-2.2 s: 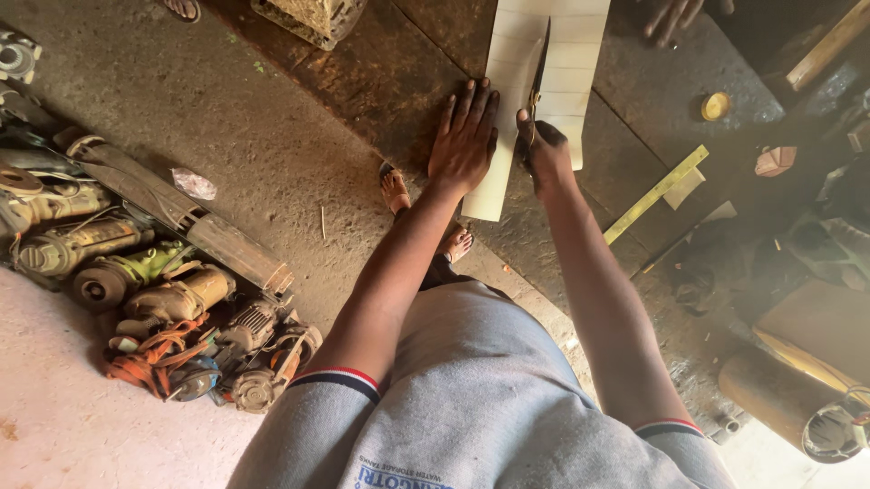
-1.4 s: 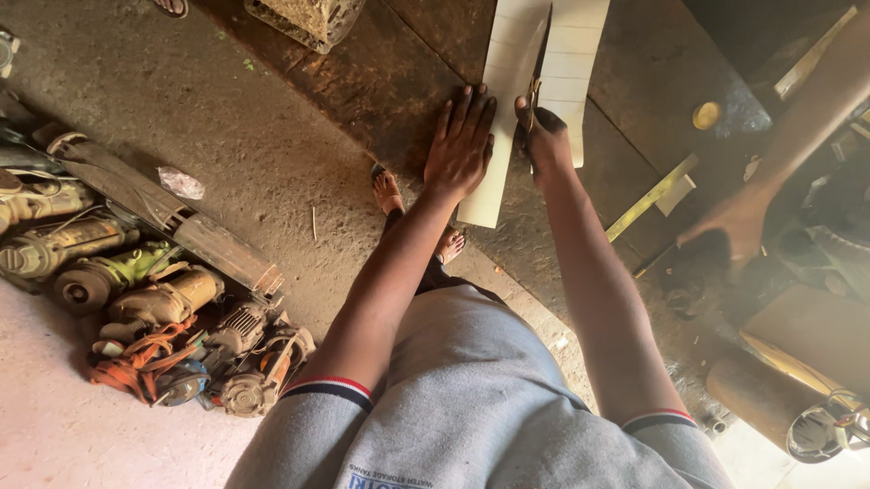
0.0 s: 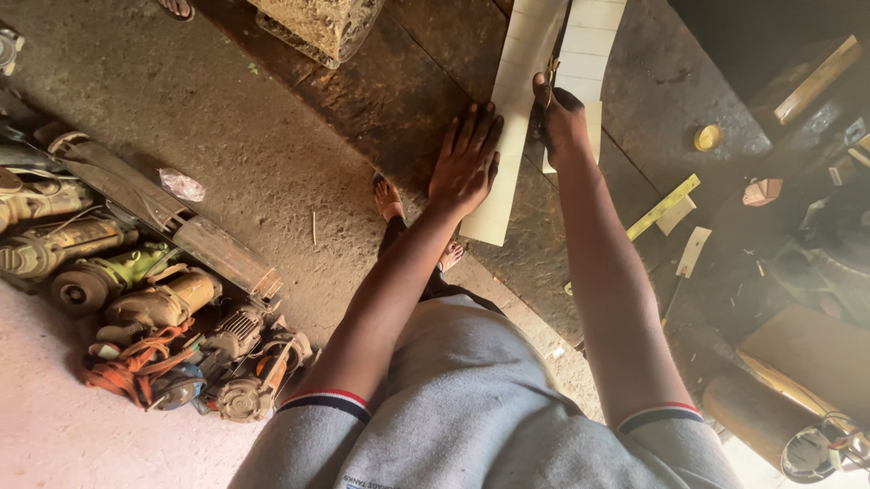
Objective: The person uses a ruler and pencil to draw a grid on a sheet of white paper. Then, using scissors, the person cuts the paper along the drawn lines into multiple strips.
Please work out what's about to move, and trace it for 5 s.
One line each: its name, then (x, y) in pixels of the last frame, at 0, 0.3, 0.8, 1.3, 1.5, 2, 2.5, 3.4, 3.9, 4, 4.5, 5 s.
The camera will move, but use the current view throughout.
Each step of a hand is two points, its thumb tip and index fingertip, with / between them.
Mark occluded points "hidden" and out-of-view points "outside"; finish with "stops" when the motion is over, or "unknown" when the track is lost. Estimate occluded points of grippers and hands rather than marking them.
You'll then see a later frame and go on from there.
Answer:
large brass-handled scissors: (552, 68) (553, 64) (551, 96) (583, 139) (571, 136) (535, 147) (539, 112) (531, 108) (527, 125) (524, 129) (513, 121) (512, 116)
white pencil-lined paper sheet: (536, 79) (536, 78) (539, 82) (539, 95) (522, 120) (524, 133) (520, 139) (511, 126) (502, 145) (496, 146) (487, 158) (487, 155)
left hand: (498, 154)/(499, 116) (499, 152)/(498, 116) (497, 155)/(499, 116) (495, 155)/(497, 115) (487, 160)/(480, 143) (486, 112)/(487, 77) (483, 117)/(490, 79) (492, 102)/(488, 68) (503, 56)/(460, 24) (488, 56)/(451, 38) (478, 47)/(465, 56) (482, 43)/(469, 53)
right hand: (538, 74)/(537, 102) (539, 73)/(536, 100) (544, 107)/(530, 139) (570, 175)/(570, 188) (551, 161)/(550, 166) (527, 169)/(524, 190) (532, 126)/(533, 153) (529, 126)/(522, 148) (540, 147)/(525, 165) (537, 151)/(523, 169) (508, 137)/(504, 163) (504, 135)/(501, 160)

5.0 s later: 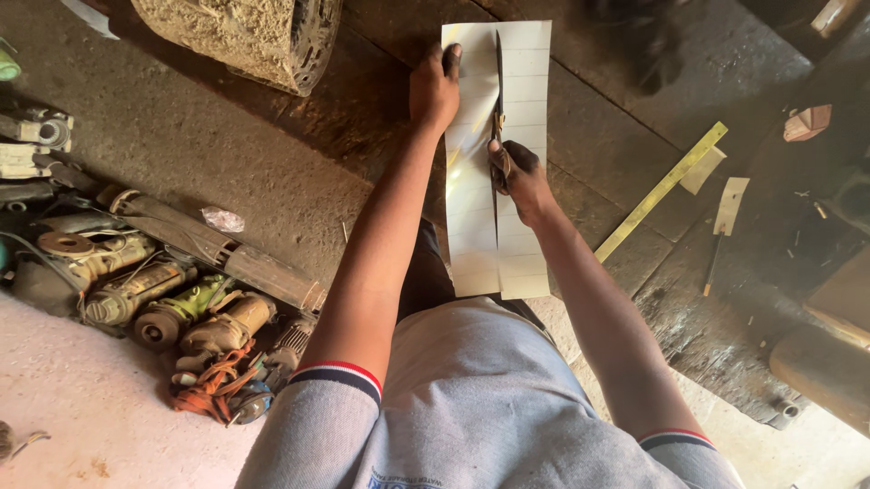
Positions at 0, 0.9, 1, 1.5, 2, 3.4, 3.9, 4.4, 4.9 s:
large brass-handled scissors: (498, 120) (499, 110) (499, 109) (561, 102) (741, 209) (576, 352) (568, 345) (577, 350) (584, 347)
white pencil-lined paper sheet: (485, 158) (483, 159) (483, 159) (478, 166) (501, 194) (536, 260) (546, 253) (558, 254) (504, 246)
left hand: (458, 46)/(449, 56) (460, 47)/(453, 63) (459, 47)/(452, 62) (479, 56)/(464, 36) (645, 231)/(634, 191) (624, 314)/(618, 283) (631, 310)/(623, 286) (591, 306)/(583, 281) (595, 310)/(582, 289)
right hand: (492, 141)/(494, 166) (490, 130)/(494, 154) (490, 128)/(495, 152) (540, 124)/(535, 138) (664, 239)/(669, 235) (538, 412)/(534, 368) (530, 383)/(531, 370) (538, 391)/(537, 375) (545, 389)/(539, 373)

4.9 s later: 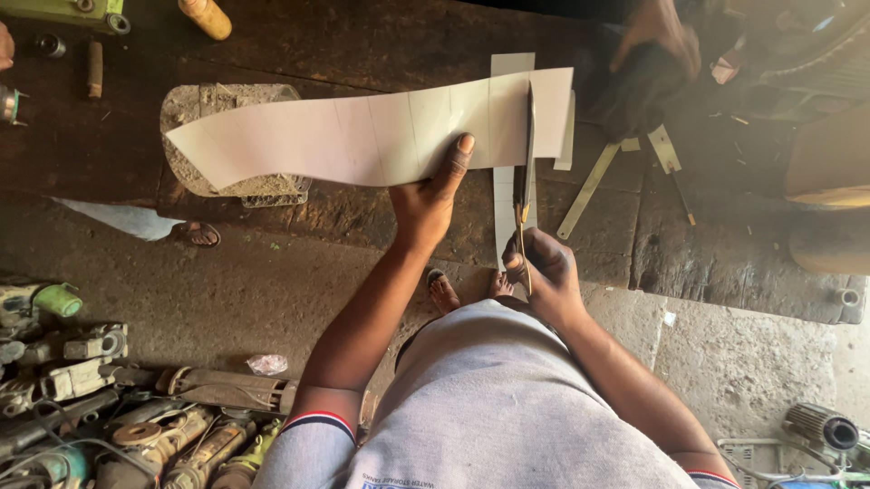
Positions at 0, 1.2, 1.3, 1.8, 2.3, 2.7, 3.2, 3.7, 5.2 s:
large brass-handled scissors: (522, 213) (505, 230) (505, 234) (506, 231) (520, 224) (532, 215) (537, 206) (509, 231) (532, 217)
white pencil-lined paper sheet: (381, 137) (363, 132) (362, 132) (398, 128) (411, 133) (411, 142) (340, 141) (398, 128) (426, 125)
left hand: (468, 149)/(463, 149) (478, 131)/(473, 122) (478, 132)/(473, 123) (482, 135)/(477, 129) (492, 151)/(489, 145) (472, 158)/(463, 154) (472, 152)/(463, 146) (481, 133)/(474, 120) (465, 150)/(455, 146)
right hand: (508, 260)/(508, 259) (491, 281)/(495, 273) (492, 285)/(495, 275) (490, 276)/(493, 266) (495, 267)/(504, 266) (513, 263)/(508, 255) (521, 251)/(511, 244) (497, 279)/(496, 270) (508, 260)/(508, 253)

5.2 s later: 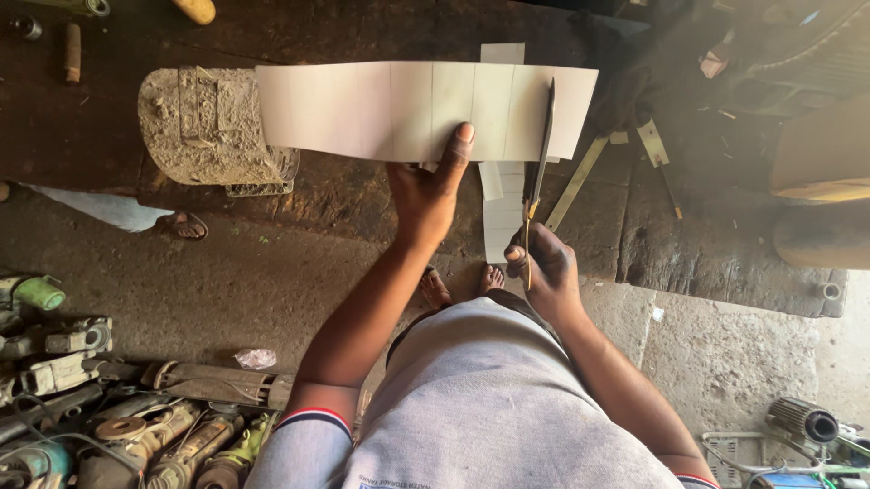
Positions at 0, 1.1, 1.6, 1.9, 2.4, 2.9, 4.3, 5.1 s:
large brass-handled scissors: (530, 208) (511, 218) (512, 217) (521, 204) (528, 190) (528, 206) (521, 188) (535, 164)
white pencil-lined paper sheet: (424, 111) (355, 121) (358, 119) (362, 133) (373, 125) (351, 116) (376, 117) (407, 125)
left hand: (464, 138)/(453, 134) (468, 118)/(460, 107) (473, 118)/(472, 109) (482, 134)/(478, 124) (490, 139)/(487, 131) (453, 110)/(457, 112) (480, 102)/(469, 95) (510, 127)/(496, 117)
right hand: (506, 251)/(506, 244) (496, 268)/(496, 258) (494, 265)/(498, 260) (503, 254)/(503, 247) (508, 235)/(505, 229) (528, 253)/(505, 237) (512, 238)/(514, 231) (523, 213)/(520, 210)

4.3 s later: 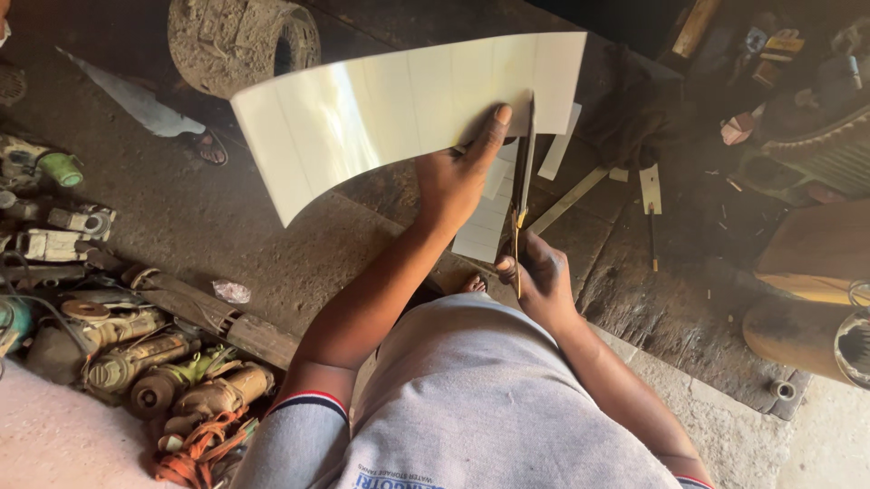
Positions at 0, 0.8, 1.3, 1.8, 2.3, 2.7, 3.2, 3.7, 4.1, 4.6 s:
large brass-handled scissors: (519, 216) (539, 198) (541, 202) (509, 216) (510, 218) (518, 207) (537, 204) (536, 211) (512, 219) (514, 219)
white pencil-lined paper sheet: (405, 105) (431, 122) (398, 96) (420, 92) (421, 94) (443, 107) (466, 109) (440, 107) (457, 95) (455, 96)
left hand: (505, 121)/(497, 113) (526, 154)/(516, 142) (465, 111)/(474, 108) (489, 110)/(488, 106) (490, 112)/(491, 107) (503, 130)/(504, 145) (486, 136)/(476, 124) (482, 126)/(473, 128) (497, 122)/(492, 113) (499, 119)/(500, 115)
right hand: (496, 260)/(500, 255) (514, 239)/(512, 236) (519, 243)/(514, 236) (491, 266)/(488, 255) (488, 264)/(489, 255) (493, 249)/(497, 244) (510, 247)/(509, 241) (523, 256)/(507, 242) (495, 264)/(492, 257) (488, 260)/(493, 249)

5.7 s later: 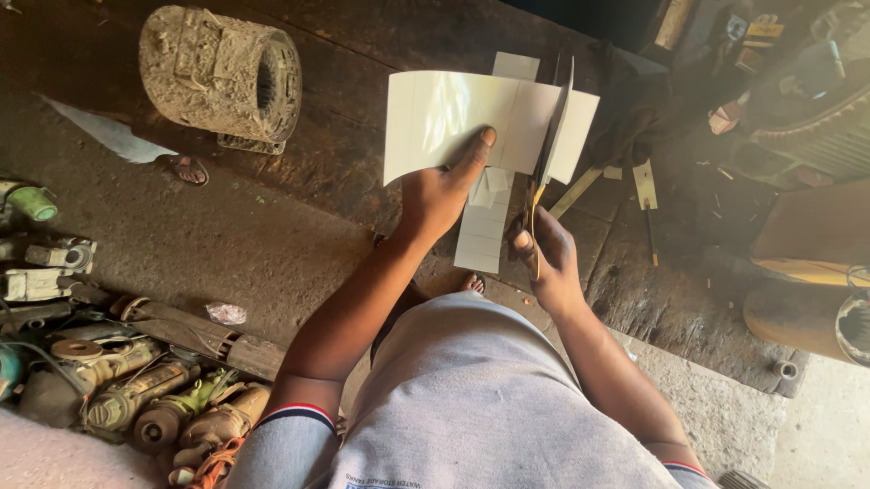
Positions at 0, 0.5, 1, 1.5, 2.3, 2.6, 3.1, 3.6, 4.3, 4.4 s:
large brass-handled scissors: (536, 194) (512, 221) (502, 219) (508, 219) (526, 205) (530, 196) (502, 227) (501, 223) (517, 211) (516, 214)
white pencil-lined paper sheet: (483, 118) (442, 101) (457, 102) (457, 97) (481, 115) (476, 122) (470, 99) (468, 100) (487, 114) (488, 115)
left hand: (489, 144)/(477, 128) (475, 122)/(466, 112) (492, 125)/(490, 117) (480, 127)/(472, 106) (481, 141)/(475, 128) (487, 145)/(481, 134) (486, 125)/(485, 118) (485, 127)/(486, 118) (485, 136)/(478, 123) (486, 136)/(481, 125)
right hand: (514, 236)/(508, 223) (510, 274)/(490, 252) (487, 269)/(484, 257) (486, 261)/(489, 250) (502, 249)/(503, 242) (505, 239)/(507, 233) (492, 279)/(486, 263) (482, 274)/(486, 263) (498, 259)/(498, 250) (497, 259)/(498, 248)

